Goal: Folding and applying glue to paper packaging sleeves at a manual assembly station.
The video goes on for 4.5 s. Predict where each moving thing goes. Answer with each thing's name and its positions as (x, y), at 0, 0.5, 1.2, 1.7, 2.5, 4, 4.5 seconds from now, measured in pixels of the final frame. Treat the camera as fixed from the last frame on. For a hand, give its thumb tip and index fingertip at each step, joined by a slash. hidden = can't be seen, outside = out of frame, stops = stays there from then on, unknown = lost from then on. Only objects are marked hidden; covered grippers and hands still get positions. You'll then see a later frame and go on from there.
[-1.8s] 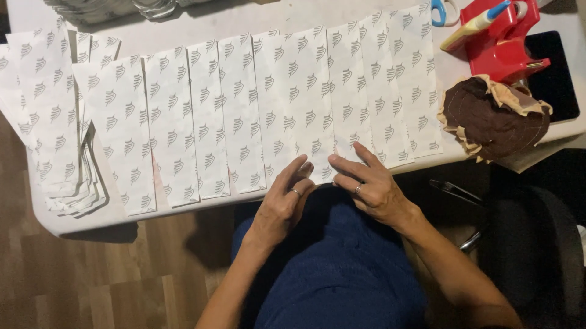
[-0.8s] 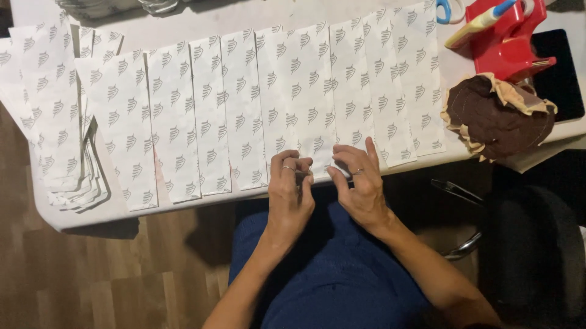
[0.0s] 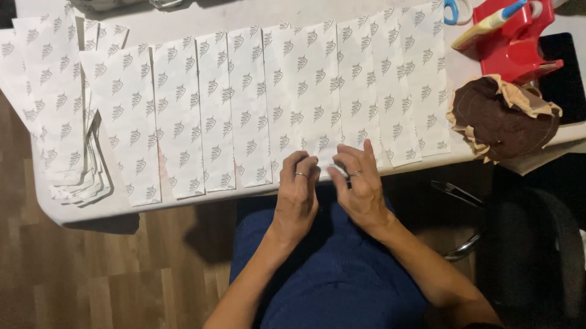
left hand: (313, 171)/(316, 163) (324, 169)/(319, 161) (301, 184)/(305, 174) (283, 181)/(279, 170) (279, 181)/(275, 179) (280, 172)/(275, 172) (283, 173)/(274, 165)
right hand: (327, 168)/(334, 158) (339, 163)/(337, 158) (341, 160)/(332, 152) (295, 182)/(292, 170) (297, 177)/(299, 175) (295, 171)/(297, 162) (296, 173)/(296, 165)

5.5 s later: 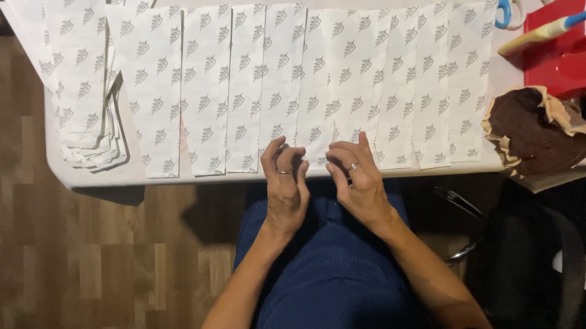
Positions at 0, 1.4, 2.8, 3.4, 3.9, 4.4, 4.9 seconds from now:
white printed paper sleeve: (281, 87) (269, 96) (272, 95) stops
left hand: (304, 162)/(300, 152) (257, 183)/(255, 174) (263, 177)/(261, 166) (263, 175)/(260, 175) (264, 169)/(255, 164) stops
right hand: (327, 164)/(327, 155) (279, 181)/(276, 165) (283, 178)/(281, 172) (285, 173)/(289, 172) (279, 170)/(284, 160) (285, 170)/(279, 159) (275, 171)/(280, 159)

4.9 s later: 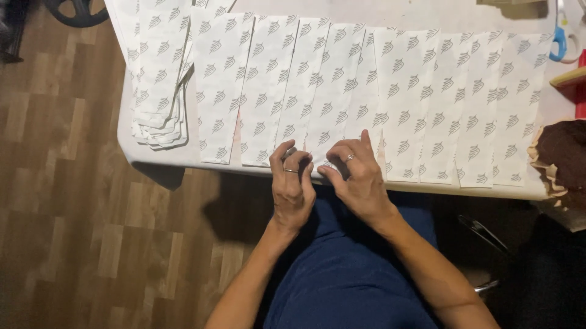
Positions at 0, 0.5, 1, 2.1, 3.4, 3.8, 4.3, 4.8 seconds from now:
left hand: (310, 161)/(307, 156) (322, 164)/(309, 151) (272, 170)/(268, 158) (266, 168)/(269, 156) (271, 171)/(269, 169) (274, 161)/(268, 164) (270, 163)/(263, 153) (279, 158)/(264, 149)
right hand: (321, 168)/(328, 157) (332, 169)/(331, 155) (291, 170)/(291, 156) (283, 169)/(289, 162) (289, 169)/(294, 171) (289, 164)/(295, 168) (285, 166)/(289, 157) (293, 167)/(290, 156)

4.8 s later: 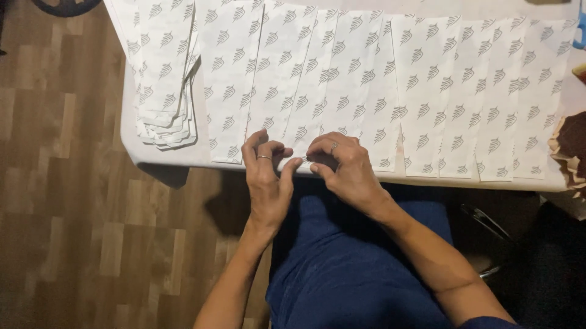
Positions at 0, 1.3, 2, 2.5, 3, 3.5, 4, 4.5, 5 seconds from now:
left hand: (297, 157)/(282, 149) (248, 166)/(247, 157) (248, 161)/(246, 153) (250, 167)/(246, 165) (250, 157)/(243, 159) (245, 157)/(245, 154) (247, 152)/(233, 139) (249, 152)/(243, 141) (246, 145)/(243, 139)
right hand: (311, 166)/(308, 156) (272, 171)/(273, 160) (264, 164)/(266, 158) (265, 164)/(271, 165) (268, 161)/(275, 164) (265, 163)/(265, 151) (271, 163)/(269, 150) (282, 164)/(277, 150) (289, 163)/(278, 148)

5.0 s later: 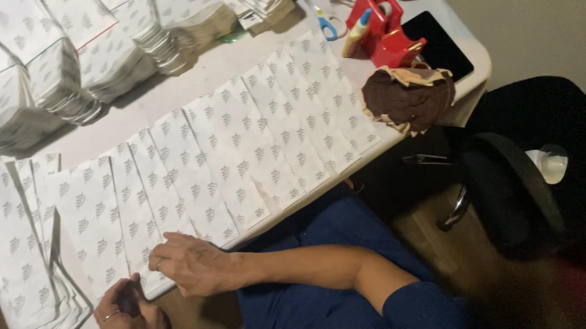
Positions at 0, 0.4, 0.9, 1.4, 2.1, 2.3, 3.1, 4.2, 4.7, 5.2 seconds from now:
brown cloth with tan trim: (407, 99) (407, 99) (418, 93) (424, 96) (418, 98) (414, 95) (409, 91) (404, 96) stops
stack of white printed paper sleeves: hidden hidden hidden hidden hidden hidden hidden (224, 161) (230, 154) (203, 142)
left hand: (134, 284)/(123, 284) (236, 206)/(225, 200) (389, 110)/(393, 95) (390, 103)/(389, 98) (384, 109)/(384, 108) (378, 106)/(383, 106) (368, 96)/(357, 105) (138, 205)/(93, 214) (212, 167)/(180, 166) (187, 153)/(182, 156)
right hand: (179, 273)/(158, 271) (315, 182)/(311, 159) (410, 119)/(403, 98) (435, 120)/(436, 106) (404, 113)/(412, 103) (413, 110)/(417, 104) (415, 101)/(422, 99) (306, 104)/(336, 81) (240, 135)/(234, 128) (204, 161)/(200, 138)

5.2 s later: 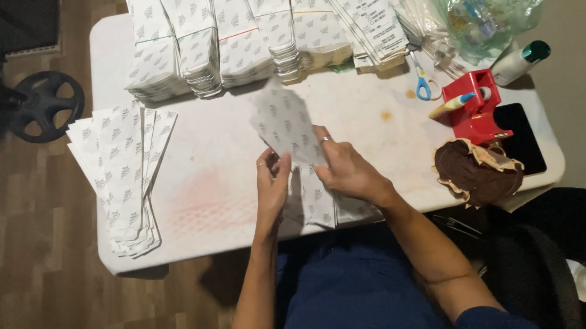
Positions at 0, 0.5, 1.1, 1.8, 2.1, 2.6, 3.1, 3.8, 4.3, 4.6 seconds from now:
stack of white printed paper sleeves: (304, 151) (294, 165) (296, 148) (292, 165) (284, 155) (291, 166) (320, 172) (328, 176) stops
left hand: (288, 155)/(273, 151) (267, 146)/(285, 133) (286, 145)/(282, 135) (262, 155)/(275, 136) (255, 157)/(269, 141) (257, 162)/(270, 144) (270, 190)/(238, 161) (295, 187)/(277, 158) (296, 184)/(279, 160) (297, 187)/(282, 161)
right hand: (307, 168)/(307, 149) (310, 159)/(313, 157) (303, 148)/(314, 136) (349, 169)/(340, 164) (334, 168)/(331, 162) (326, 209)/(361, 156) (361, 176)/(374, 159) (423, 161)/(402, 130) (396, 165)/(398, 162) (398, 161)/(398, 159)

